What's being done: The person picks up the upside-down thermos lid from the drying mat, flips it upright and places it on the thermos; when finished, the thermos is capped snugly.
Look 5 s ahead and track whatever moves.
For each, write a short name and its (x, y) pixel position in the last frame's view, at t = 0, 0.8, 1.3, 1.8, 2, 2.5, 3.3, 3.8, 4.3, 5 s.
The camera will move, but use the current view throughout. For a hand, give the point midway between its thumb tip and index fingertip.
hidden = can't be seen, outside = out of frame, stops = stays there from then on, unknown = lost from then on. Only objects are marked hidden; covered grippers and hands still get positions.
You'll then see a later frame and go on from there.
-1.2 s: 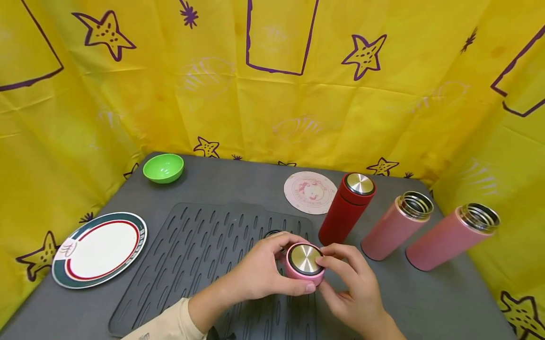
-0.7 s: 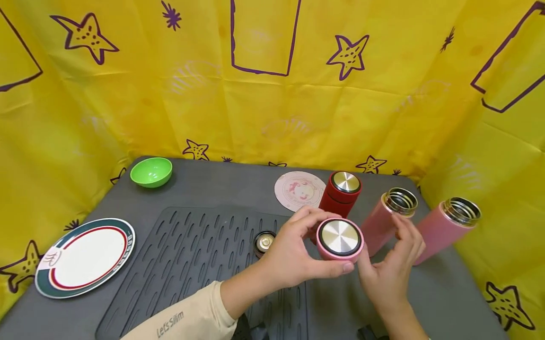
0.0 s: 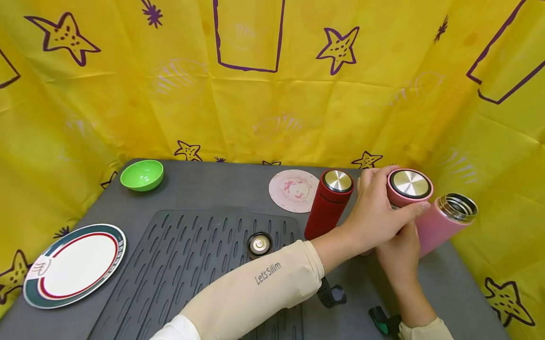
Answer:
pink thermos lid with steel top: (409, 187) (398, 194) stops
left hand: (414, 186) (401, 192) stops

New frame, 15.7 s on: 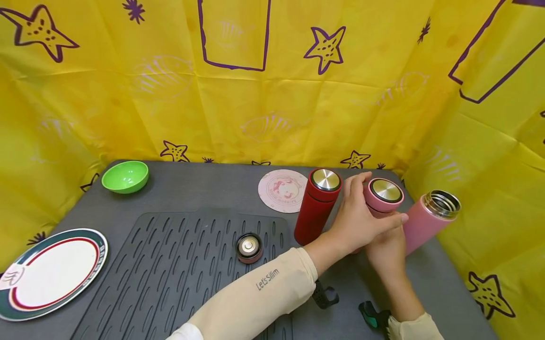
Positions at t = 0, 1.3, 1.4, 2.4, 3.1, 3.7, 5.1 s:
pink thermos lid with black interior: (249, 247) (249, 247) (249, 247) (249, 247) (249, 247) (249, 247) (263, 250)
left hand: (385, 193) (384, 194) (384, 194) (386, 193) (387, 193) (372, 229) (262, 252)
right hand: (370, 221) (371, 216) (371, 217) (372, 215) (370, 217) (372, 241) (296, 258)

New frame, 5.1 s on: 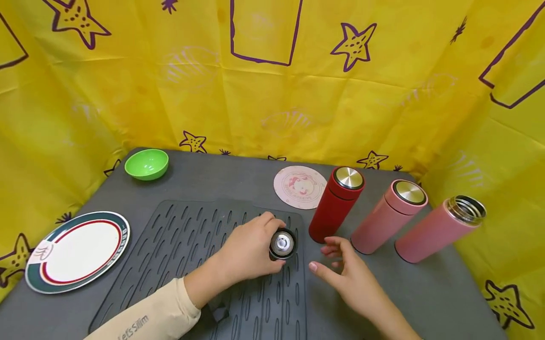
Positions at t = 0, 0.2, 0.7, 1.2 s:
pink thermos lid with black interior: (282, 245) (298, 251) (320, 256) (329, 258)
left hand: (280, 246) (297, 253) (319, 261) (327, 255)
right hand: (314, 254) (310, 259) (318, 260) (333, 262)

